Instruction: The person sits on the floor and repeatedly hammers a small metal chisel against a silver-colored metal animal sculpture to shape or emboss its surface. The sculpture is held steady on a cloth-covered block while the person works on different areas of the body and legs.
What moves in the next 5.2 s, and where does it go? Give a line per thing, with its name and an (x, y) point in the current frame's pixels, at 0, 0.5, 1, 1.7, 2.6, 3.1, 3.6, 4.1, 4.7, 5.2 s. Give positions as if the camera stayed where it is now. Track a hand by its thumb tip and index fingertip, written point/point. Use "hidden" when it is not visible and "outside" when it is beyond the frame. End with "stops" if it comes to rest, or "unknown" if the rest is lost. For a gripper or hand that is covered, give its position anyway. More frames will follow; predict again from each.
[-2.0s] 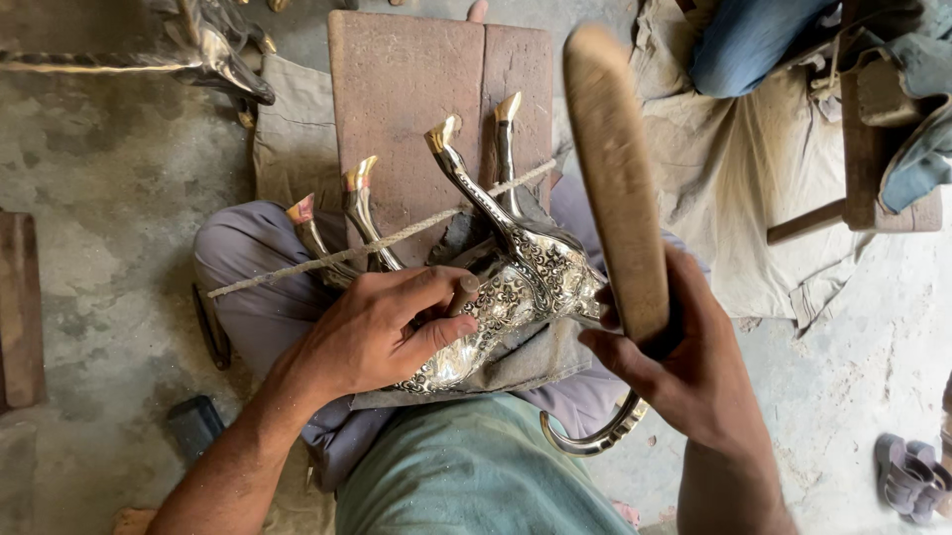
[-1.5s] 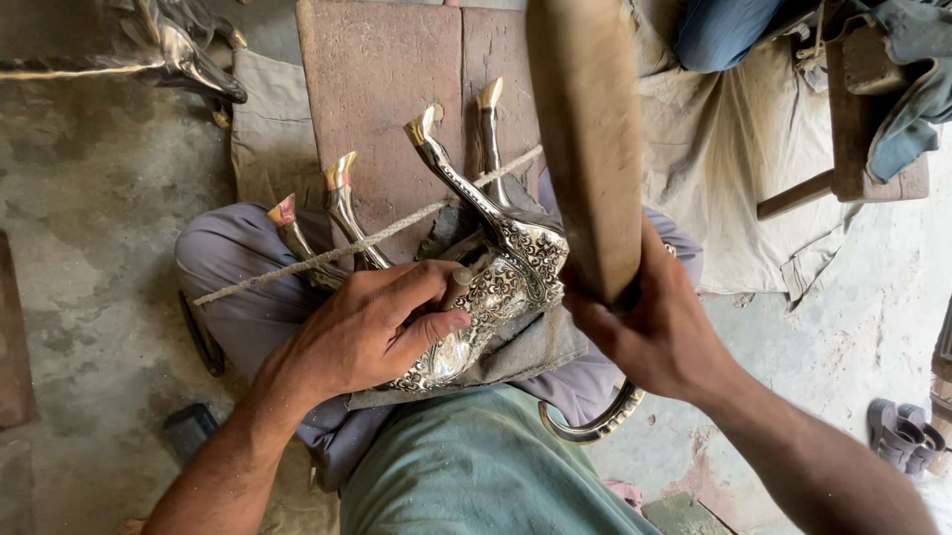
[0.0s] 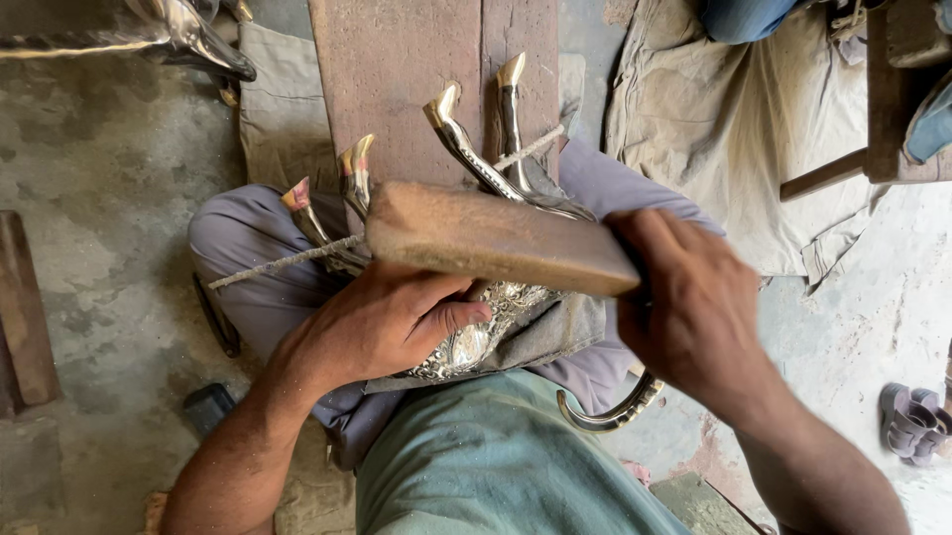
flat wooden mallet stick: (543, 250) (592, 299) (664, 257) (550, 259) (597, 218) (614, 222) (509, 190) (412, 343) (419, 266) (498, 232)
small metal chisel: hidden (508, 305) (464, 292) (467, 292) (477, 285) (395, 266) (392, 343) (386, 331) (378, 317) (394, 321)
left hand: (485, 315)/(479, 284) (501, 328)/(499, 297) (476, 328)/(463, 294) (469, 326)/(463, 295) (473, 325)/(477, 286) (417, 288)/(411, 277) (430, 324)/(409, 327) (448, 322)/(445, 330) (412, 319)/(390, 307) (424, 313)/(393, 303)
right hand: (630, 277)/(616, 232) (616, 380)/(629, 307) (618, 355)/(658, 306) (602, 318)/(607, 268) (592, 297)/(621, 245) (601, 306)/(619, 264) (601, 171)/(560, 135) (473, 277)/(452, 263) (569, 258)/(501, 188) (559, 189)/(451, 177)

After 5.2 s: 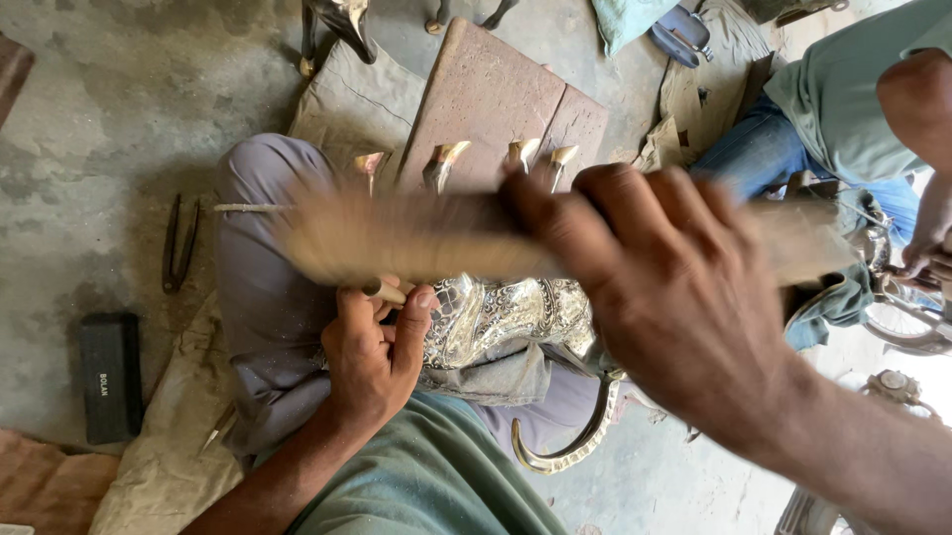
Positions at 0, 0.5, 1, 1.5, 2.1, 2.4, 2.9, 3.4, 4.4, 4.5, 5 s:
flat wooden mallet stick: (543, 238) (566, 226) (510, 216) (538, 164) (518, 220) (508, 222) (505, 251) (716, 281) (656, 345) (660, 336) (670, 333)
left hand: (423, 298)/(397, 279) (426, 295)/(405, 280) (426, 287)/(411, 281) (428, 292)/(409, 282) (430, 295)/(413, 276) (426, 299)/(418, 280) (414, 307)/(407, 282) (68, 354)/(41, 356) (205, 431)/(194, 429) (216, 438)/(205, 438) (228, 480)/(218, 479)
right hand: (595, 226)/(533, 183) (585, 204)/(524, 165) (590, 222)/(533, 164) (548, 218)/(543, 131) (603, 204)/(549, 170) (593, 215)/(546, 172) (554, 221)/(537, 192) (690, 315)/(723, 281) (620, 371)/(635, 348) (624, 368)/(636, 343) (632, 365)/(646, 346)

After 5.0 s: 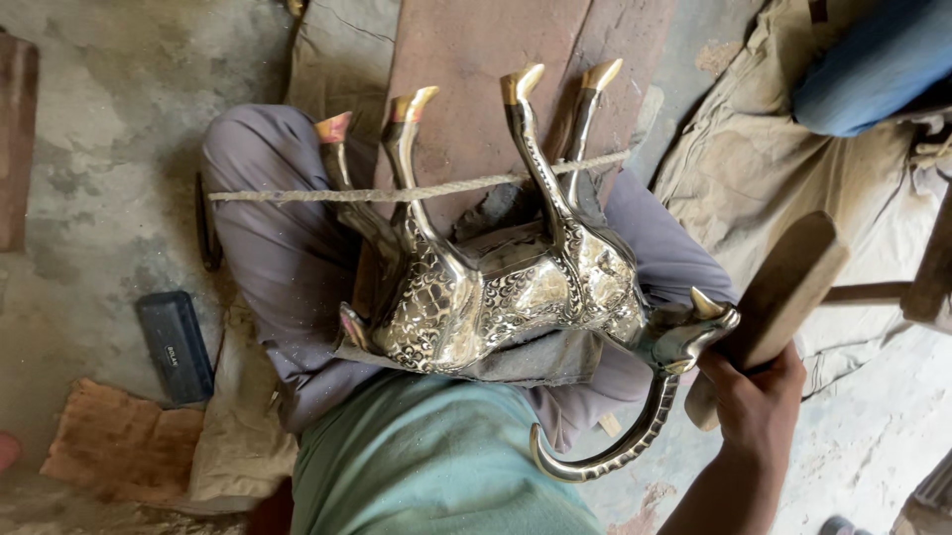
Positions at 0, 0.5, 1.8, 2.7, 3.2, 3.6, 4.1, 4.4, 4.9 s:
flat wooden mallet stick: (771, 309) (812, 268) (305, 271) (266, 200) (448, 197) (460, 201) (446, 198) (378, 188) (438, 177)
left hand: (274, 449)/(269, 446) (299, 305)/(287, 282) (355, 311)/(340, 303) (342, 293)/(322, 272) (355, 299)/(338, 269) (348, 304)/(335, 286) (331, 302)/(329, 279) (366, 299)/(350, 295) (369, 300)/(360, 285)
right hand: (710, 351)/(733, 324) (739, 335)/(784, 290) (340, 224)/(306, 152) (345, 136)/(267, 67) (511, 113)/(475, 93) (513, 119)/(476, 84) (503, 125)/(457, 105) (453, 177)/(382, 57) (518, 144)/(451, 86)

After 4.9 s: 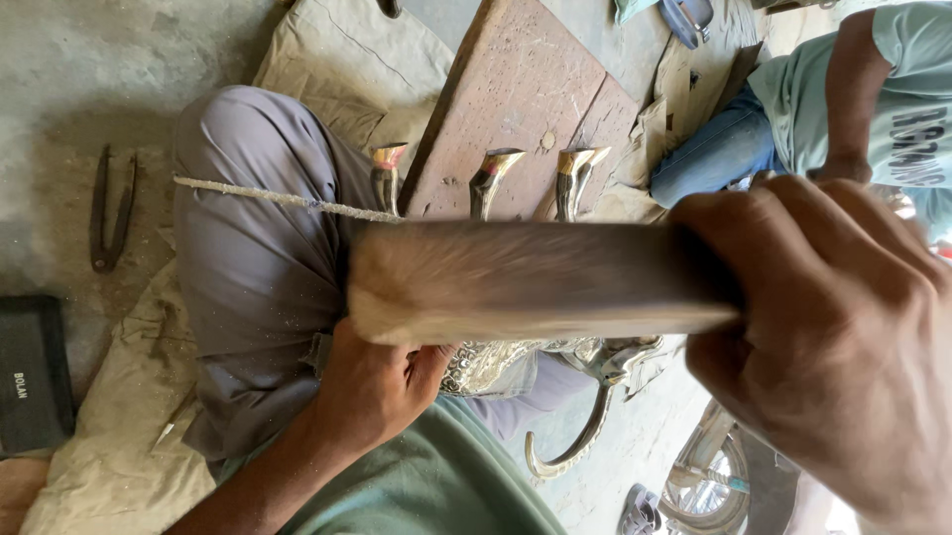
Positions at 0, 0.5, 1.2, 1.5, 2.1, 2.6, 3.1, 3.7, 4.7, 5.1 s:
flat wooden mallet stick: (640, 278) (626, 258) (628, 246) (612, 290) (601, 279) (619, 235) (587, 285) (600, 264) (693, 321) (687, 326)
small metal chisel: hidden (432, 297) (487, 302) (511, 321) (524, 323) (536, 307) (516, 306) (513, 285) (608, 361) (598, 360)
left hand: (462, 334)/(448, 320) (456, 317)/(433, 307) (495, 345)/(475, 312) (525, 346)/(512, 308) (540, 346)/(519, 328) (554, 338)/(528, 316) (529, 336)/(513, 310) (534, 312)/(518, 285) (615, 385)/(606, 358) (608, 385)/(593, 366)
right hand: (698, 272)/(687, 243) (677, 257)/(671, 216) (634, 303)/(663, 274) (655, 307)/(663, 282) (652, 285)/(653, 269) (663, 301)/(672, 265) (655, 296)/(650, 287) (653, 278)/(654, 275) (682, 389)/(726, 343) (707, 373)/(729, 331)

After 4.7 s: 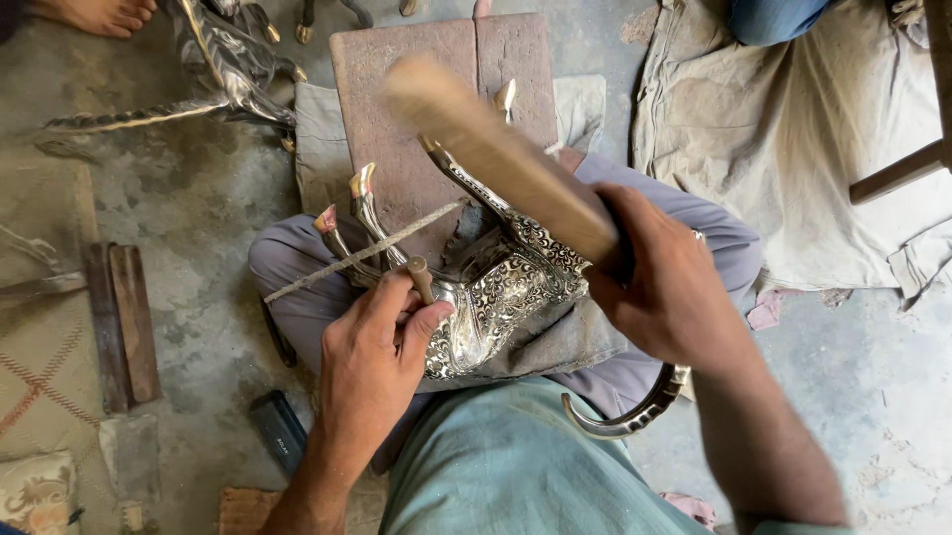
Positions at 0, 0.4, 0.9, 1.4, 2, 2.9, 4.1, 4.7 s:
flat wooden mallet stick: (538, 190) (457, 210) (469, 217) (459, 221) (458, 213) (459, 241) (450, 129) (446, 138)
small metal chisel: (424, 284) (413, 289) (413, 287) (410, 290) (408, 290) (397, 290) (368, 252) (366, 246)
left hand: (449, 305)/(424, 282) (445, 307)/(419, 296) (439, 306)/(416, 289) (435, 310)/(413, 287) (426, 311)/(405, 294) (402, 315)/(391, 281) (379, 285)/(363, 257) (376, 285)/(356, 237)
right hand: (596, 270)/(595, 191) (565, 241)/(534, 183) (569, 245)/(541, 199) (567, 266)/(535, 210) (566, 266)/(534, 210) (557, 259)/(527, 214) (501, 207)/(475, 146) (499, 224)/(470, 163)

